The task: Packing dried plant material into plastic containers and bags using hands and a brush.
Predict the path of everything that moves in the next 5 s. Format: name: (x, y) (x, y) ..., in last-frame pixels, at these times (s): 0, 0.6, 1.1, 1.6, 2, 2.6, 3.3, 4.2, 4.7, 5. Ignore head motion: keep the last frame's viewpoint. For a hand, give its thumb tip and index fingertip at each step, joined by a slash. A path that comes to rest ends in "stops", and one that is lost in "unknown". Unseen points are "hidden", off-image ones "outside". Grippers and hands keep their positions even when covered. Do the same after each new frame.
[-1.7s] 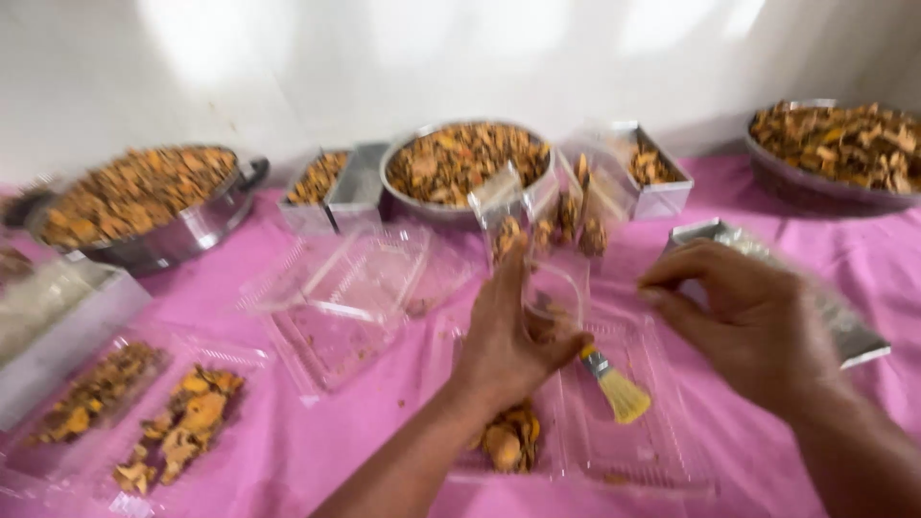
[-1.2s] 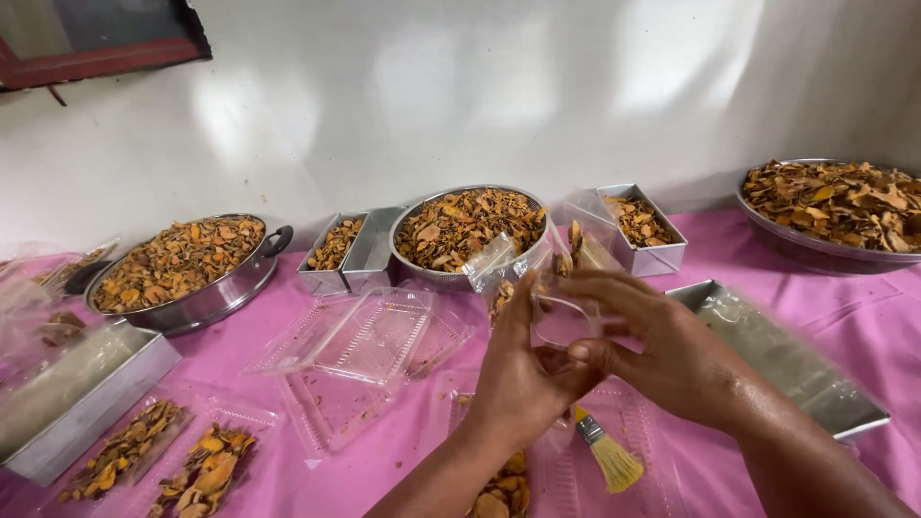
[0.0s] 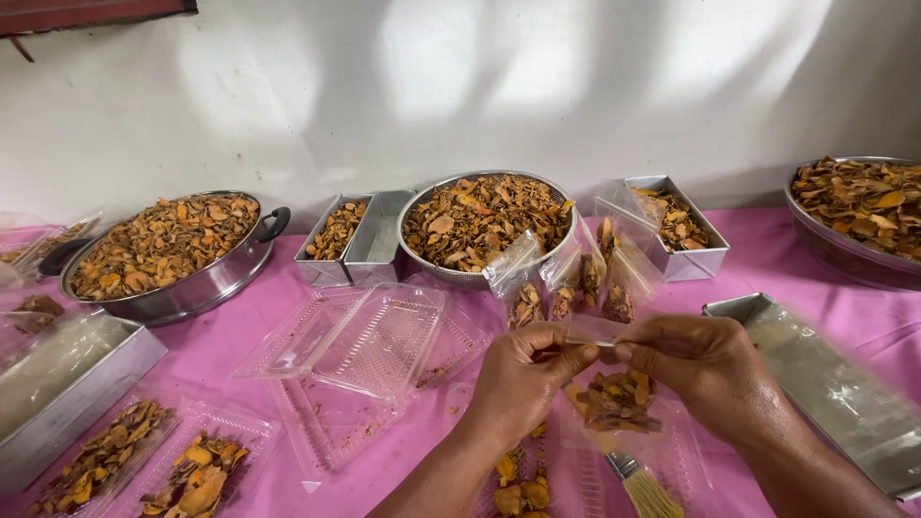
clear zip bag of dried slices: (612, 391) (610, 397) (600, 387) (594, 370) (585, 359) (588, 327) (612, 327) (530, 260) (529, 293) (529, 293)
left hand: (597, 351)/(597, 347) (594, 359)/(594, 352) (589, 355)/(589, 349) (567, 337)/(569, 339) (553, 326)/(555, 315) (552, 339)/(562, 332) (580, 336)/(594, 352) (515, 302)/(506, 263) (539, 320)/(580, 309) (525, 343)/(593, 314)
right hand: (620, 352)/(613, 346) (618, 359)/(610, 343) (640, 357)/(632, 345) (642, 335)/(631, 325) (626, 351)/(610, 326) (639, 339)/(626, 335) (653, 332)/(638, 319) (592, 353)/(585, 330) (600, 368)/(595, 358) (597, 384)/(583, 374)

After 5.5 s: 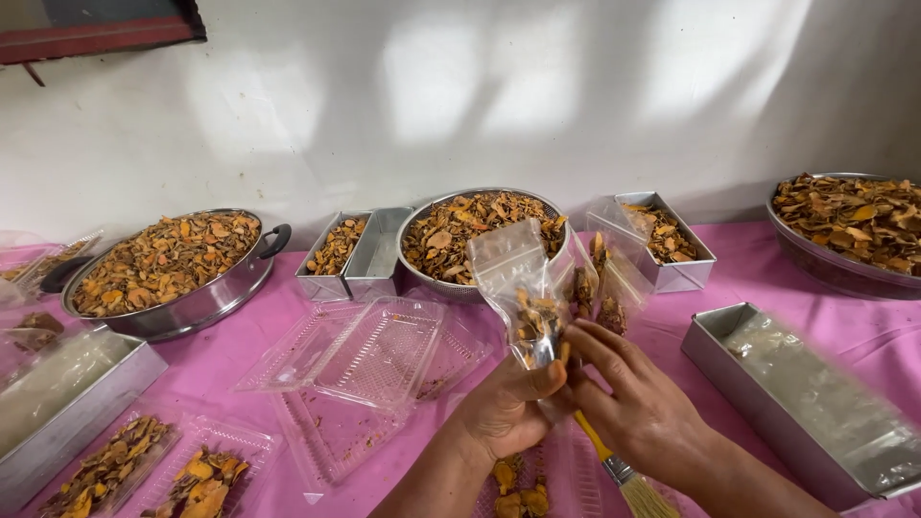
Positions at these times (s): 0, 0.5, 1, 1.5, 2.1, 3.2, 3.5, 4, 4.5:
clear zip bag of dried slices: (530, 309) (527, 314) (569, 286) (590, 291) (578, 288) (594, 306) (595, 306) (551, 330) (544, 318)
left hand: (561, 367)/(577, 352) (601, 371)/(587, 313) (551, 335)/(554, 309) (563, 338)/(570, 311) (555, 346)/(563, 337) (573, 371)/(585, 356) (571, 366)/(585, 351) (618, 408)/(592, 338) (593, 387)/(558, 309)
right hand: (566, 395)/(577, 382) (580, 384)/(583, 339) (600, 362)/(583, 349) (581, 371)/(565, 339) (627, 345)/(602, 327) (625, 390)/(581, 394) (605, 390)/(578, 353) (589, 378)/(592, 335) (591, 382)/(589, 336)

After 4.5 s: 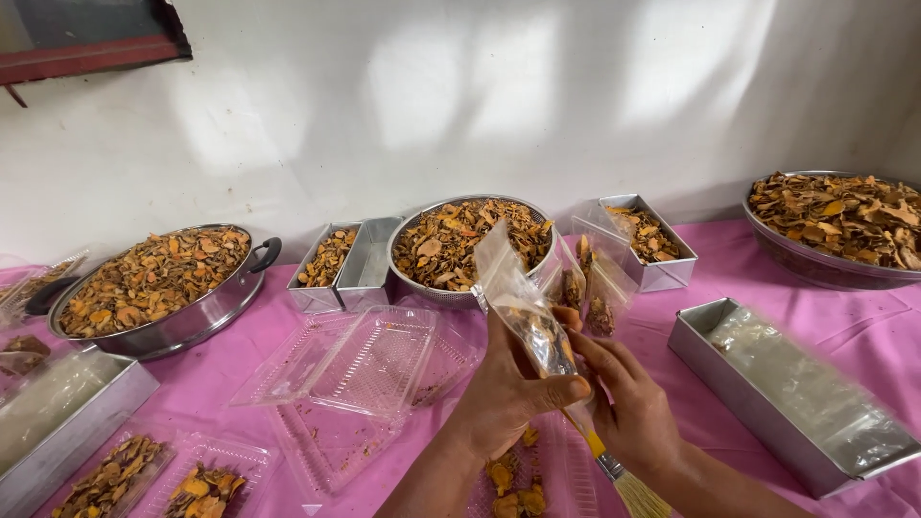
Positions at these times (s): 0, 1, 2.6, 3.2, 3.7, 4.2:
clear zip bag of dried slices: (532, 319) (553, 305) (571, 352) (566, 343) (569, 367) (618, 309)
left hand: (580, 383)/(545, 310) (547, 380)/(556, 315) (529, 408)/(558, 360) (528, 358)/(537, 341) (541, 368)/(552, 353) (492, 368)/(518, 319)
right hand: (581, 380)/(577, 335) (607, 372)/(625, 351) (626, 366)/(583, 329) (603, 357)/(581, 345) (599, 376)/(578, 366) (641, 321)/(640, 306)

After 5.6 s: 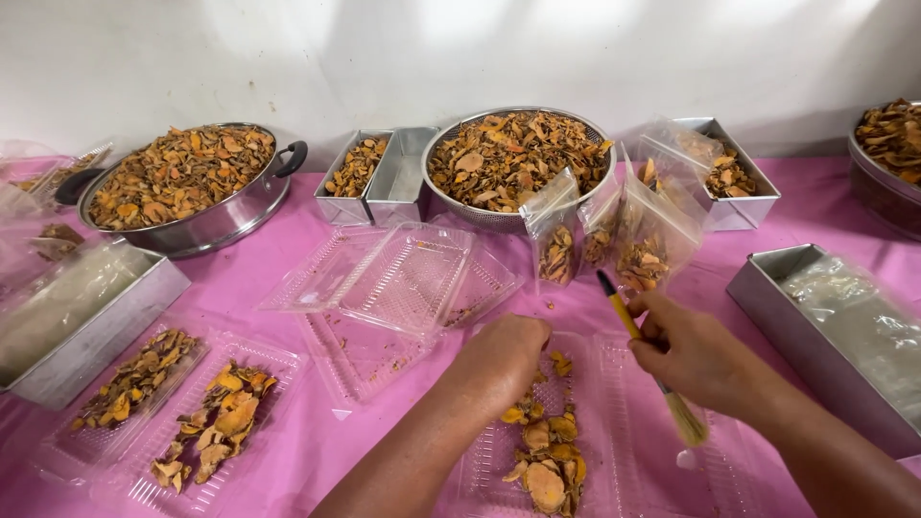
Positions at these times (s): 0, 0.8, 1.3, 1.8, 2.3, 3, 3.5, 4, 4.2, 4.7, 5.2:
yellow-handled brush: (651, 357) (678, 333) (680, 278) (671, 302) (845, 277) (778, 311) (773, 304) (648, 345) (707, 293) (681, 345) (721, 309)
round dried orange slice: hidden (534, 360) (545, 324) (570, 339) (672, 386) (696, 400) stops
bright orange dried slice: hidden hidden hidden hidden hidden hidden hidden (534, 371) (563, 369) (585, 389) (593, 405)
left hand: (511, 367)/(541, 356) (530, 345)/(532, 309) (545, 337)/(562, 297) (552, 329)/(556, 305) (634, 382)/(649, 385) (504, 395)/(511, 414) (504, 387)/(516, 400) (544, 383)/(550, 368) (551, 382)/(548, 357) (536, 373)/(581, 354) (561, 412)/(590, 411)
right hand: (630, 346)/(625, 334) (643, 340)/(653, 316) (690, 276)/(685, 276) (682, 286)/(675, 288) (813, 258)/(820, 254) (752, 295)/(767, 285) (743, 295)/(756, 286) (632, 348)/(633, 346) (687, 295)/(691, 284) (682, 313)/(671, 314) (689, 304)/(691, 293)

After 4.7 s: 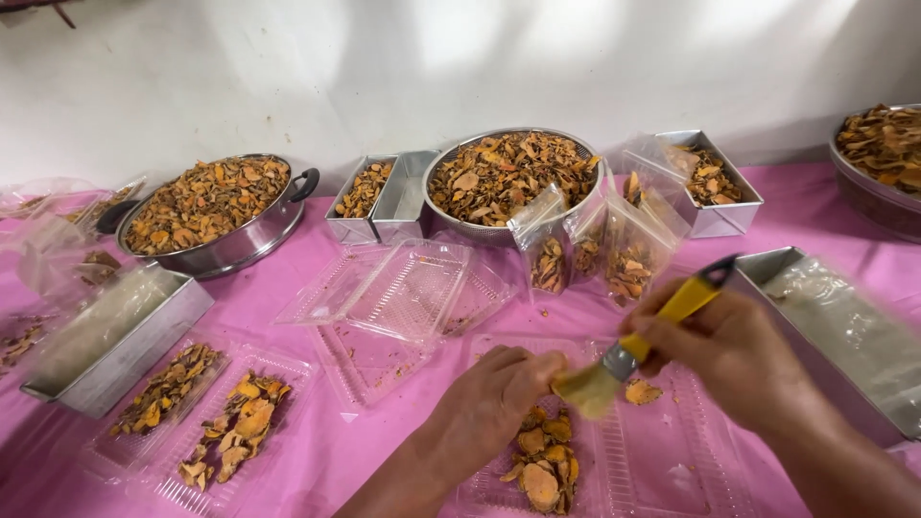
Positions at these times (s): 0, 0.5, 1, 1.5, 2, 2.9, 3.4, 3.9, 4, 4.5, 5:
yellow-handled brush: (645, 338) (675, 304) (750, 292) (690, 347) (671, 321) (659, 308) (724, 276) (700, 291) (698, 292) (677, 304) (631, 334)
bright orange dried slice: (558, 380) (567, 395) (652, 416) stops
small dried chip: (508, 362) (508, 362) (508, 362) (513, 357) (517, 352) (564, 372) (644, 387) stops
narrow dried orange slice: hidden hidden hidden hidden hidden hidden hidden hidden hidden (525, 398) (541, 372)
left hand: (524, 371)/(555, 349) (545, 406)/(568, 402) (617, 418)/(635, 411) (492, 389)/(482, 393) (516, 348)/(511, 353) (556, 381)/(552, 372) (628, 391)/(620, 393) (507, 430)/(514, 428) (502, 418)/(517, 422) (524, 397)/(528, 404) (535, 378)/(539, 376)
right hand: (654, 311)/(645, 312) (660, 302)/(662, 293) (730, 284)/(734, 278) (679, 350)/(673, 332) (653, 329)/(654, 314) (660, 293)/(653, 295) (720, 260)/(719, 260) (689, 276)/(686, 277) (688, 278)/(685, 278) (665, 290)/(666, 290) (620, 338)/(618, 330)

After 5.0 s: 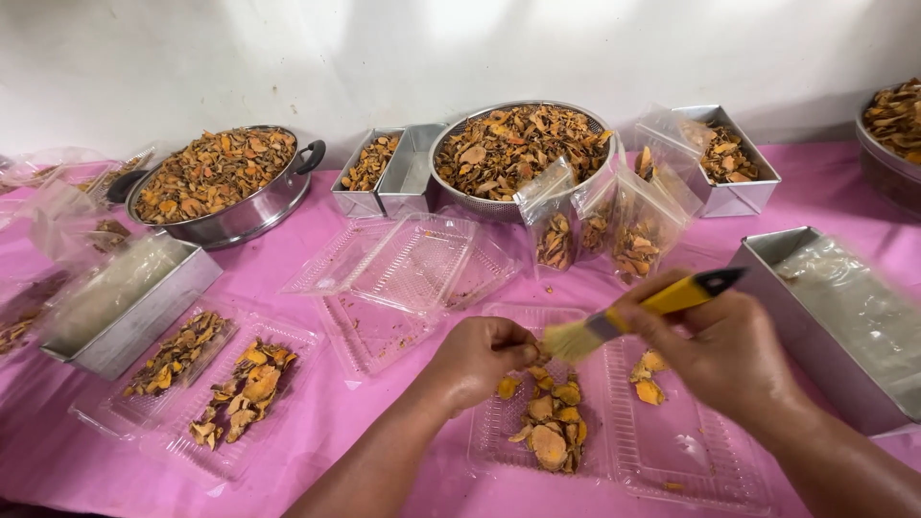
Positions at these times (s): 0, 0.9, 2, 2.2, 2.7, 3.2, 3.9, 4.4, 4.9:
yellow-handled brush: (636, 314) (653, 325) (727, 280) (714, 282) (673, 271) (639, 321) (648, 308) (746, 251) (763, 253)
narrow dried orange slice: (543, 350) (563, 375) (640, 357) stops
small curled dried slice: (566, 338) (566, 338) (570, 340) (571, 340) (549, 352) (543, 343) (547, 333) (582, 336) (614, 345)
left hand: (537, 356)/(540, 354) (553, 373)/(556, 363) (542, 351)/(550, 366) (558, 331)/(557, 350) (542, 353)/(546, 353) (540, 346)/(546, 339) (539, 331)/(542, 327) (580, 339)/(577, 331) (617, 351)/(617, 363)
right hand: (624, 317)/(622, 309) (644, 311)/(641, 313) (711, 262)/(716, 271) (698, 273)/(700, 273) (663, 272)/(661, 270) (627, 316)/(626, 321) (648, 281)/(645, 286) (747, 226)/(746, 229) (756, 226)/(756, 234)

